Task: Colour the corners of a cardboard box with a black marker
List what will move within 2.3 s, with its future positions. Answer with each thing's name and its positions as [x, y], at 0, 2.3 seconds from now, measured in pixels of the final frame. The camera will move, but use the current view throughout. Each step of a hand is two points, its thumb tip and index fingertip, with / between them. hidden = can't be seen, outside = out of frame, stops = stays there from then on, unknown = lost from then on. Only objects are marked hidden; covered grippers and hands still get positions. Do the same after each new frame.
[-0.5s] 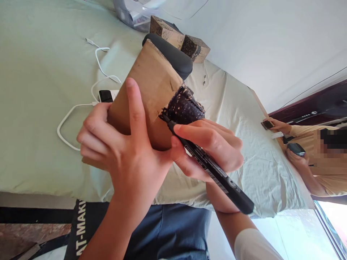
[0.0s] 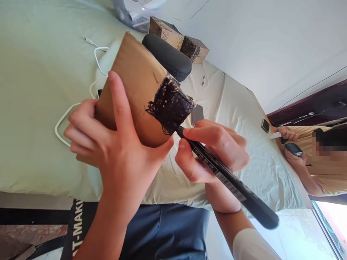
cardboard box with blackened corners: [138, 97] [145, 91]
black marker: [225, 177] [193, 112]
left hand: [176, 139]/[108, 75] [122, 116]/[111, 94]
right hand: [190, 136]/[191, 151] [185, 112]/[187, 105]

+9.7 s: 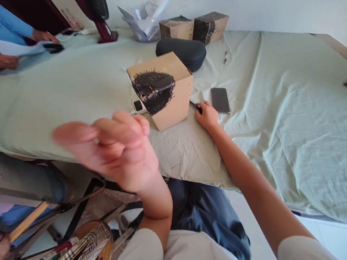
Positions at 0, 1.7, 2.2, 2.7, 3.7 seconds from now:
cardboard box with blackened corners: [162, 90] [162, 90] [162, 90] [161, 91] [183, 69]
black marker: [197, 108] [205, 101] [206, 101] [213, 98] [213, 98]
right hand: [198, 111]/[195, 105] [198, 110]/[195, 106] [198, 110]/[195, 106] [203, 105]/[203, 100] [207, 96]/[227, 42]

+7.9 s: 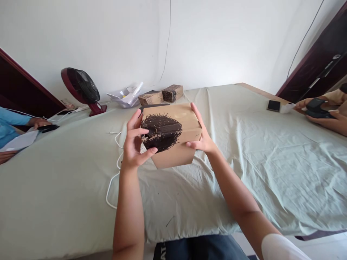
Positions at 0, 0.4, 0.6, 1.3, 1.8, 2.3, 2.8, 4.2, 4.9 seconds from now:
cardboard box with blackened corners: [171, 134] [167, 142] [165, 144] [147, 144] [150, 144] [152, 151] [150, 164] [148, 166] [148, 167]
black marker: hidden hidden hidden [175, 146] [176, 135] [193, 120] [177, 154] [175, 157] [167, 156]
left hand: [158, 149]/[147, 131] [159, 146]/[147, 141] [154, 145]/[142, 142] [140, 136]/[131, 135] [141, 134]/[133, 134] [161, 142]/[152, 126] [167, 158]/[160, 136] [164, 164]/[158, 136] [164, 161]/[159, 133]
right hand: [186, 147]/[189, 101] [182, 145]/[181, 105] [179, 145]/[180, 106] [178, 150]/[177, 148] [177, 140]/[177, 139] [186, 123]/[189, 122] [162, 155]/[163, 155] [160, 160]/[163, 161] [156, 157]/[155, 156]

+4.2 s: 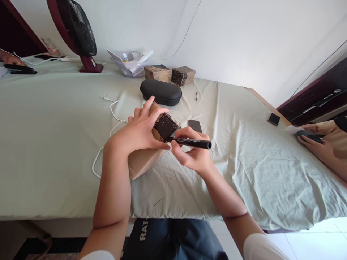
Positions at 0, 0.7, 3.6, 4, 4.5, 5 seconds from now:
cardboard box with blackened corners: [149, 144] [148, 145] [153, 99] [157, 106] [177, 118] [177, 118]
black marker: [188, 142] [178, 139] [178, 132] [185, 128] [217, 115] [220, 124]
black marker cap: hidden hidden [171, 130] [182, 128] [201, 114] [177, 117]
left hand: [168, 147]/[168, 115] [168, 144]/[170, 112] [146, 113]/[128, 86] [151, 116]/[132, 88] [160, 126]/[153, 90] [176, 117]/[183, 114]
right hand: [173, 141]/[177, 143] [166, 137]/[167, 136] [174, 139]/[174, 133] [184, 133]/[182, 127] [202, 115]/[214, 113] [213, 122]/[209, 120]

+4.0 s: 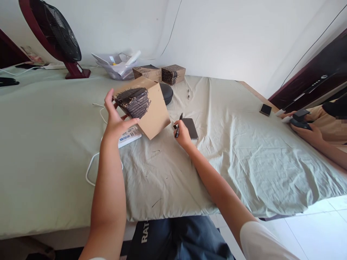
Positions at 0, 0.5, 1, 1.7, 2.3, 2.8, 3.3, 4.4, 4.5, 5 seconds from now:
cardboard box with blackened corners: [143, 107] [163, 118] [163, 118] [163, 118] [163, 118] [163, 118] [161, 117] hidden hidden [170, 117]
black marker: [178, 126] [206, 111] [204, 120] [199, 128] [201, 132] [205, 110] [181, 129] hidden hidden hidden
black marker cap: [175, 127] [189, 111] [162, 116] [161, 116] [170, 125] [194, 98] hidden hidden hidden hidden
smartphone: [190, 129] [190, 129] [190, 129] [190, 129] [190, 129] [190, 129] [187, 126] [183, 113] [169, 120] [155, 131]
left hand: [140, 118]/[118, 91] [149, 127]/[138, 92] [160, 117]/[166, 113] [151, 107]/[163, 112] [166, 124]/[173, 121] [159, 121]/[152, 93] [159, 130]/[141, 96] unknown
right hand: [177, 132]/[175, 126] [190, 113]/[202, 109] [194, 119]/[192, 117] [201, 117]/[181, 119] [197, 119]/[182, 124] [199, 107]/[200, 106] [185, 130]/[190, 119] [195, 104]/[172, 109] [182, 110]/[160, 115] [165, 122]/[141, 122]

